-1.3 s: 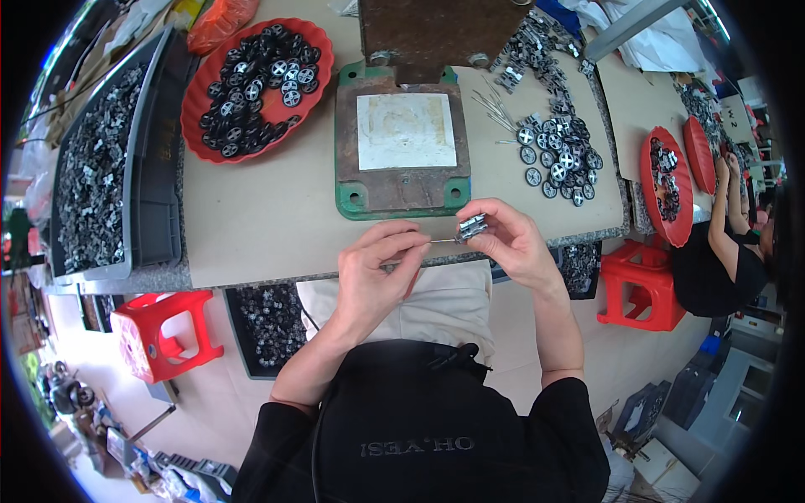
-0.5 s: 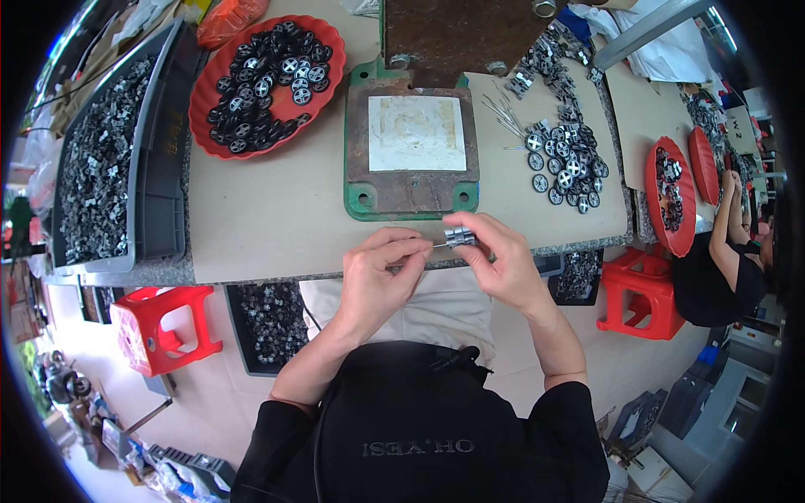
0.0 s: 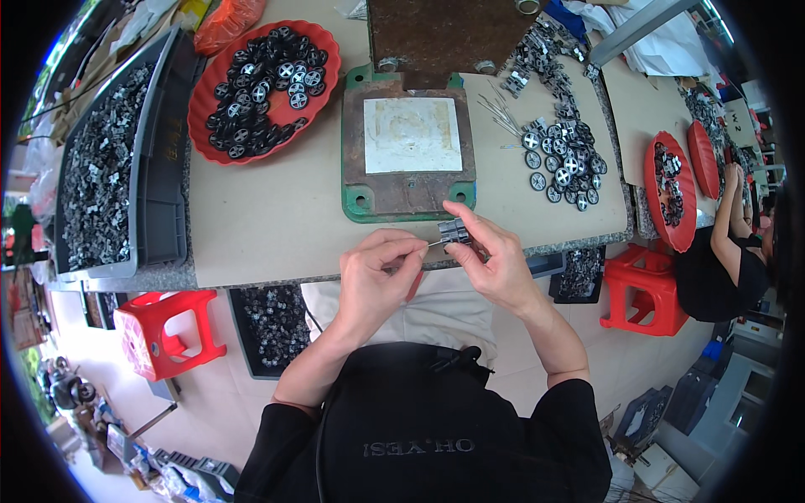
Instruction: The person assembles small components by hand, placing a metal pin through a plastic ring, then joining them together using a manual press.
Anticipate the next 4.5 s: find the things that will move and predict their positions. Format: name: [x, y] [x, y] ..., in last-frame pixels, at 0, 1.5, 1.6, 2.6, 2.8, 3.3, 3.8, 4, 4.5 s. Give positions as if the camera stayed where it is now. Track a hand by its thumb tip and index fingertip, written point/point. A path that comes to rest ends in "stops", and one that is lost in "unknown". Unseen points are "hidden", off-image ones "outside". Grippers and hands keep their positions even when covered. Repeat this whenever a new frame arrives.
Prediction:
small grey plastic chassis block: [453, 231] [451, 236] [449, 234] [425, 242] [424, 242] [429, 241] stops
black and silver plastic wheel: [398, 262] [425, 249] [424, 245] [406, 245] [406, 246] [411, 245] stops
black and silver plastic wheel: [537, 181] [537, 181] [537, 181] [537, 181] [539, 185] [509, 212] [493, 230] [491, 231] [487, 216]
left hand: [421, 253]/[424, 243] [436, 263]/[432, 232] [435, 260]/[432, 231] [417, 247]/[423, 229] [418, 250]/[424, 231] [423, 249]/[429, 229] stops
right hand: [452, 248]/[449, 205] [451, 255]/[441, 211] [451, 252]/[443, 208] [518, 193]/[525, 170] [534, 184]/[545, 172] [523, 228]/[513, 199] [506, 219]/[504, 194] [493, 242]/[486, 217] [495, 233]/[488, 203]

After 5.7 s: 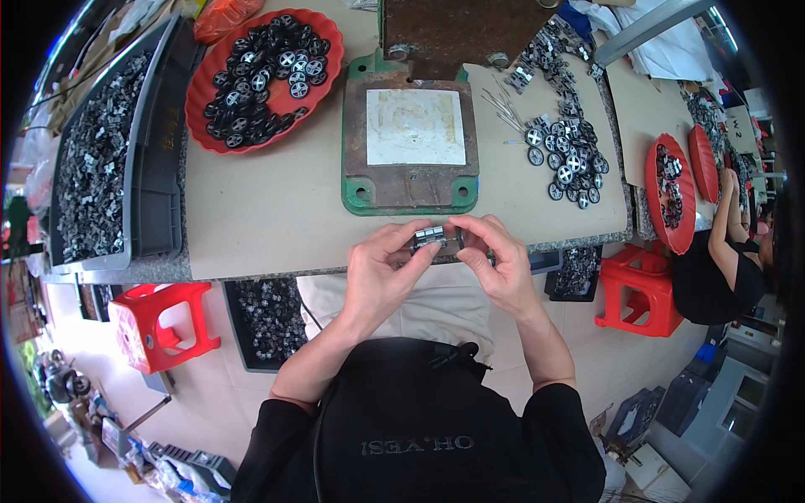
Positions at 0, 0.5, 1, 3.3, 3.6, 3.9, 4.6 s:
small grey plastic chassis block: [430, 236] [433, 227] [403, 127] [404, 168] [451, 208] [646, 137] hidden
black and silver plastic wheel: [413, 245] [417, 237] [403, 137] [413, 193] [449, 233] hidden hidden
black and silver plastic wheel: [459, 238] [460, 226] [413, 115] [393, 149] [446, 186] [650, 129] hidden
left hand: [433, 246]/[430, 220] [430, 236]/[435, 218] [408, 140]/[400, 118] [401, 178]/[405, 152] [439, 211]/[447, 195] [326, 129]/[318, 119] [244, 110]/[243, 98]
right hand: [458, 251]/[454, 220] [453, 244]/[454, 223] [467, 170]/[469, 141] unknown

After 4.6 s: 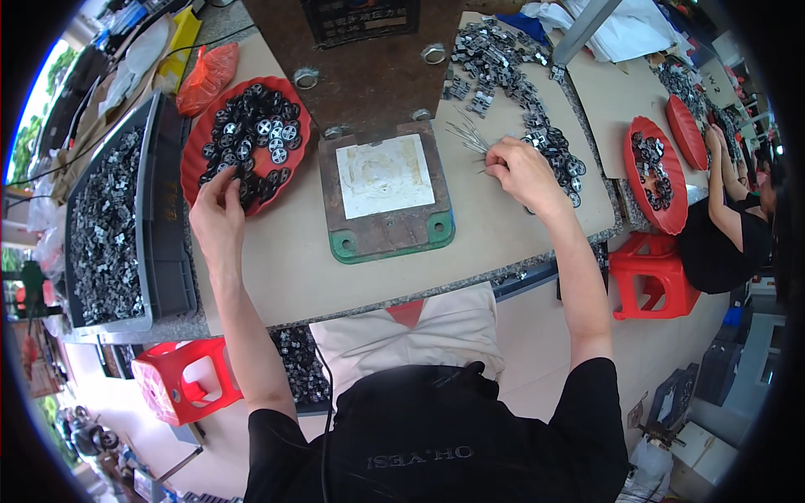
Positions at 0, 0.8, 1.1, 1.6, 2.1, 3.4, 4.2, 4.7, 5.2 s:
black and silver plastic wheel: [235, 175] [384, 262] [380, 262] [389, 266] [395, 262] [403, 270] [392, 280] stops
thin metal pin: [482, 171] [394, 252] [392, 257] [395, 265] [388, 266] [420, 261] [409, 270] [415, 270] [418, 268]
black and silver plastic wheel: [502, 184] [502, 184] [502, 184] [502, 184] [502, 184] [499, 203] stops
small grey plastic chassis block: hidden hidden hidden hidden hidden hidden [484, 123] [488, 133] [475, 173]
left hand: [234, 182]/[231, 170] [372, 269]/[377, 244] [373, 272]/[377, 239] [391, 278]/[390, 246] [396, 275]/[394, 249] [400, 275]/[402, 250] [396, 281]/[401, 267] [402, 279]/[405, 267] [402, 279]/[406, 268]
right hand: [497, 169]/[496, 167] [415, 272]/[403, 255] [417, 274]/[404, 258] [425, 278]/[412, 261] [425, 270]/[416, 263] [505, 208]/[501, 193] [495, 133]/[491, 123] [499, 123]/[490, 112] [478, 191]/[469, 162]

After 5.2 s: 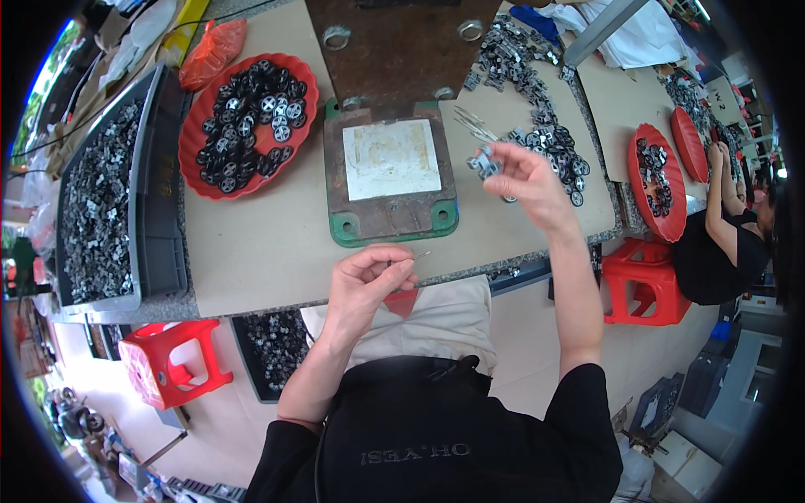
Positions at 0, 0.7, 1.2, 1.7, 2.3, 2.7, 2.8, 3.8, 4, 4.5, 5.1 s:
black and silver plastic wheel: [389, 264] [400, 270] [399, 271] [405, 273] [404, 273] [406, 272] [407, 272] [413, 260] [418, 262] [407, 257] [396, 264]
thin metal pin: [420, 255] [433, 259] [434, 259] [438, 262] [434, 261] [437, 261] [434, 262] [429, 258] [434, 260] [436, 257] [425, 263]
small grey plastic chassis block: [484, 163] [456, 242] [456, 242] [457, 240] [455, 244] [457, 244] [455, 249] [445, 244] [442, 249] [421, 250] [413, 259]
left hand: [403, 265]/[408, 255] [416, 270]/[417, 260] [416, 272]/[420, 263] [420, 272]/[423, 263] [419, 270]/[422, 261] [421, 270]/[424, 261] [422, 268]/[425, 260] [421, 273]/[417, 244] [427, 274]/[423, 244] [416, 264]/[418, 239] [405, 265]/[412, 249]
right hand: [487, 181]/[479, 152] [452, 264]/[452, 230] [453, 263]/[452, 227] [454, 263]/[448, 229] [449, 262]/[451, 232] [448, 264]/[443, 252] [440, 267]/[437, 254] [445, 263]/[444, 248] [437, 265]/[435, 252] [441, 262]/[435, 250] [515, 193]/[519, 182]

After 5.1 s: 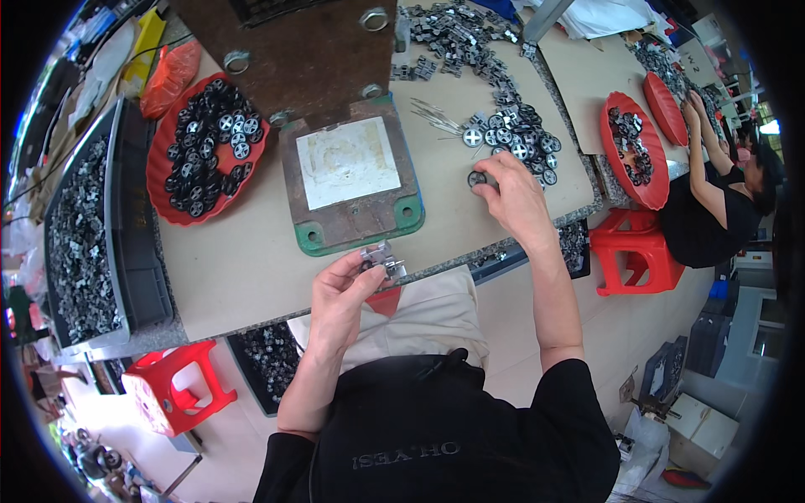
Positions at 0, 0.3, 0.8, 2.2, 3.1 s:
black and silver plastic wheel: [478, 180] [443, 225] [410, 256] stops
right hand: [481, 179]/[483, 168] [441, 235]/[434, 213] [420, 271]/[401, 240] [412, 262]/[413, 243] [412, 267]/[410, 242]

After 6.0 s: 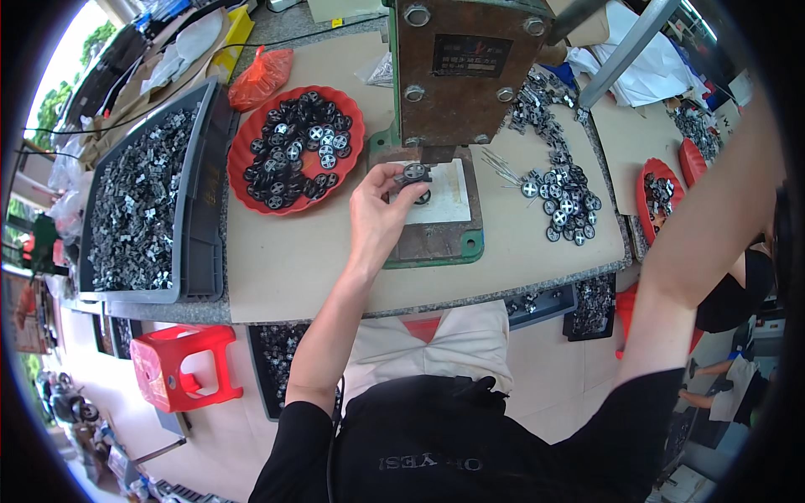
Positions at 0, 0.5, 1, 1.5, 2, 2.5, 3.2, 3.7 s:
black and silver plastic wheel: [421, 196] [459, 299] hidden hidden hidden hidden hidden hidden
black and silver plastic wheel: [415, 171] [605, 167] [703, 179] hidden hidden hidden hidden hidden
small grey plastic chassis block: [413, 180] [458, 276] [698, 183] hidden hidden hidden hidden hidden
thin metal pin: hidden hidden hidden hidden hidden [506, 163] [474, 219] [451, 219]
left hand: [422, 190]/[409, 175] [447, 275]/[448, 252] [301, 179]/[307, 165] [294, 185]/[299, 176] [294, 176]/[293, 167] [294, 184]/[293, 171] [295, 180]/[292, 167] [290, 177]/[286, 162]

